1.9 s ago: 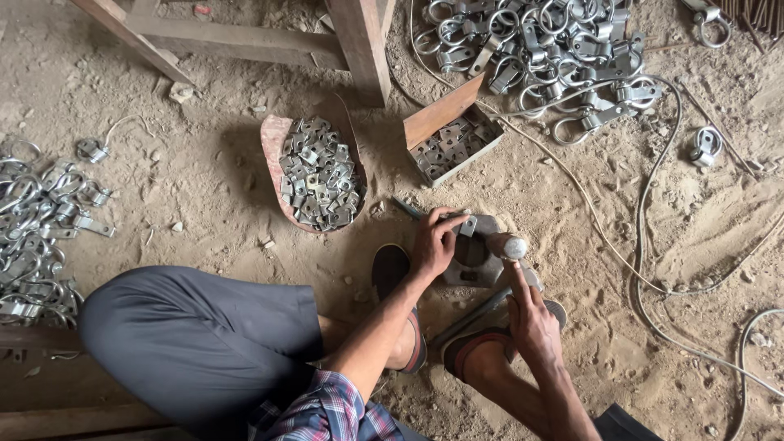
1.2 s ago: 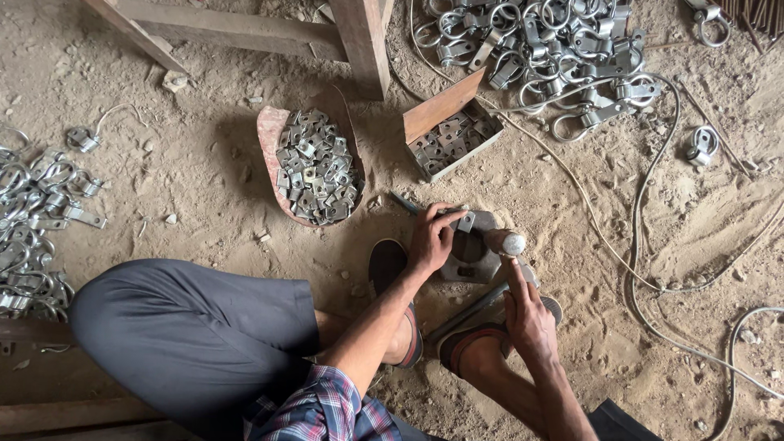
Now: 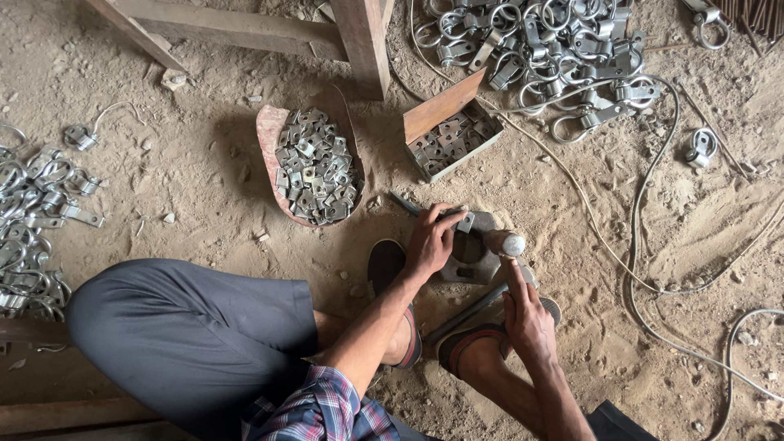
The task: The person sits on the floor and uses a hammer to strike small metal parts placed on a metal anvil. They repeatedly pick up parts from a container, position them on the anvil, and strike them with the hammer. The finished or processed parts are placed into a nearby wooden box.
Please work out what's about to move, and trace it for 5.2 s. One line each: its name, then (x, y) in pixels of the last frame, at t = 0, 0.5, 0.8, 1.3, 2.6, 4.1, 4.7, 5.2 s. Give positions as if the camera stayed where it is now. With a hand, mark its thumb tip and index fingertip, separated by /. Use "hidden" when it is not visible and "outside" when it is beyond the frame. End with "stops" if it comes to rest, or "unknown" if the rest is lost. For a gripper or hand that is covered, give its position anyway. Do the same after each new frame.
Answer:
wooden-handled hammer: (510, 252) (511, 253) (511, 253) (511, 253) (510, 252) (485, 211) (505, 243) (505, 240)
left hand: (446, 230)/(464, 213) (446, 230)/(464, 214) (448, 231)/(462, 214) (449, 230)/(460, 210) (448, 229)/(457, 205) (435, 228)/(428, 191) (444, 234)/(460, 221) (456, 248)/(460, 220)
right hand: (508, 298)/(517, 262) (508, 298)/(517, 262) (507, 298)/(518, 262) (508, 299)/(520, 262) (509, 297)/(519, 261) (482, 257)/(491, 221) (498, 290)/(509, 251) (500, 285)/(514, 249)

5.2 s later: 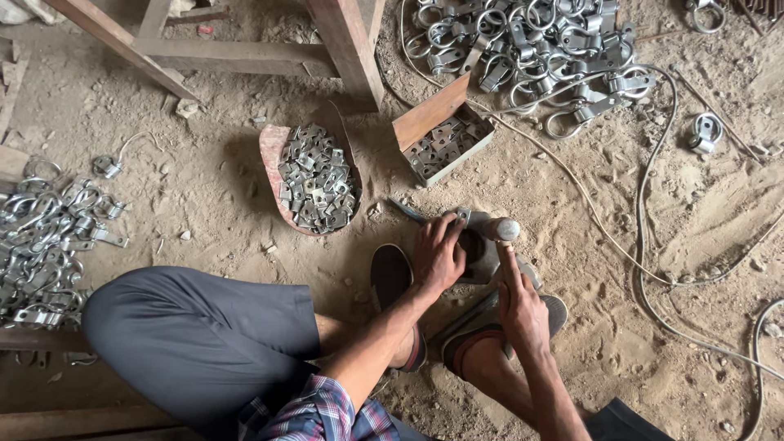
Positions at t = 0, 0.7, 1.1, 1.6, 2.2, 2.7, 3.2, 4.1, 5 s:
left hand: (458, 250)/(459, 222) (456, 249)/(459, 220) (455, 249)/(457, 220) (455, 249)/(458, 219) (456, 249)/(458, 220) (454, 247)/(452, 215) (453, 246)/(447, 211) (453, 248)/(452, 216) (453, 248)/(453, 217)

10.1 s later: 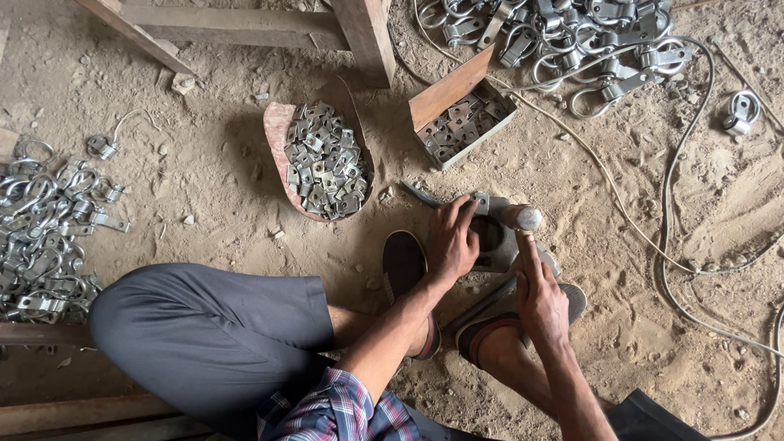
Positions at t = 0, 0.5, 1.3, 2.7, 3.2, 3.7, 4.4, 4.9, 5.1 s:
left hand: (468, 233)/(470, 202) (469, 232)/(470, 202) (466, 232)/(470, 199) (480, 222)/(481, 185) (482, 223)/(484, 181) (491, 223)/(484, 181) (483, 223)/(485, 183) stops

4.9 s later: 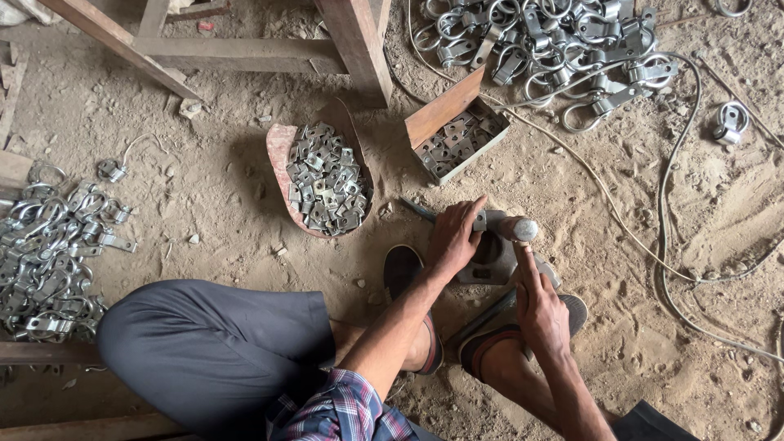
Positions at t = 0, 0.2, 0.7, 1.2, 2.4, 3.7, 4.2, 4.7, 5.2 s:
wooden-handled hammer: (521, 240) (521, 240) (520, 239) (522, 241) (523, 244) (520, 204) (494, 220) (501, 227) (506, 225)
left hand: (480, 234)/(481, 195) (480, 233)/(481, 195) (480, 233)/(481, 195) (480, 233)/(482, 196) (485, 236)/(486, 200) (493, 296)/(463, 235) (491, 293)/(466, 236) (475, 299)/(465, 244) (476, 299)/(468, 243)
right hand: (518, 284)/(531, 247) (519, 285)/(532, 247) (519, 284)/(531, 247) (520, 284)/(534, 248) (524, 286)/(536, 249) (514, 254)/(525, 215) (500, 271)/(507, 230) (508, 273)/(516, 235) (510, 272)/(519, 234)

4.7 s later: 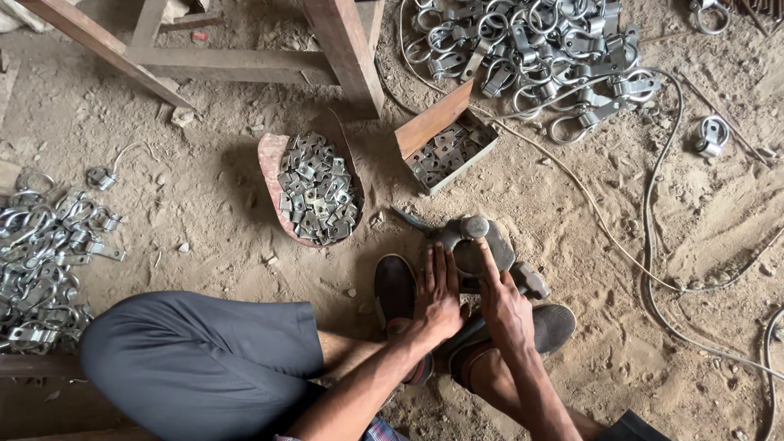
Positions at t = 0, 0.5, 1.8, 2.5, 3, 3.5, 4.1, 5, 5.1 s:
wooden-handled hammer: (478, 238) (482, 235) (471, 219) (474, 227) (489, 229) (472, 223) (471, 228) (478, 224) (480, 223)
left hand: (453, 307)/(444, 254) (455, 307)/(446, 253) (464, 301)/(444, 248) (461, 303)/(443, 249) (465, 301)/(443, 246) (468, 301)/(445, 246) (468, 255)/(444, 197) (463, 249)/(448, 204) (452, 279)/(451, 225)
right hand: (484, 282)/(492, 245) (486, 280)/(494, 244) (480, 264)/(480, 224) (479, 276)/(485, 235) (484, 271)/(494, 235) (478, 267)/(483, 227) (475, 274)/(483, 233) (481, 272)/(491, 232) (483, 268)/(492, 232)

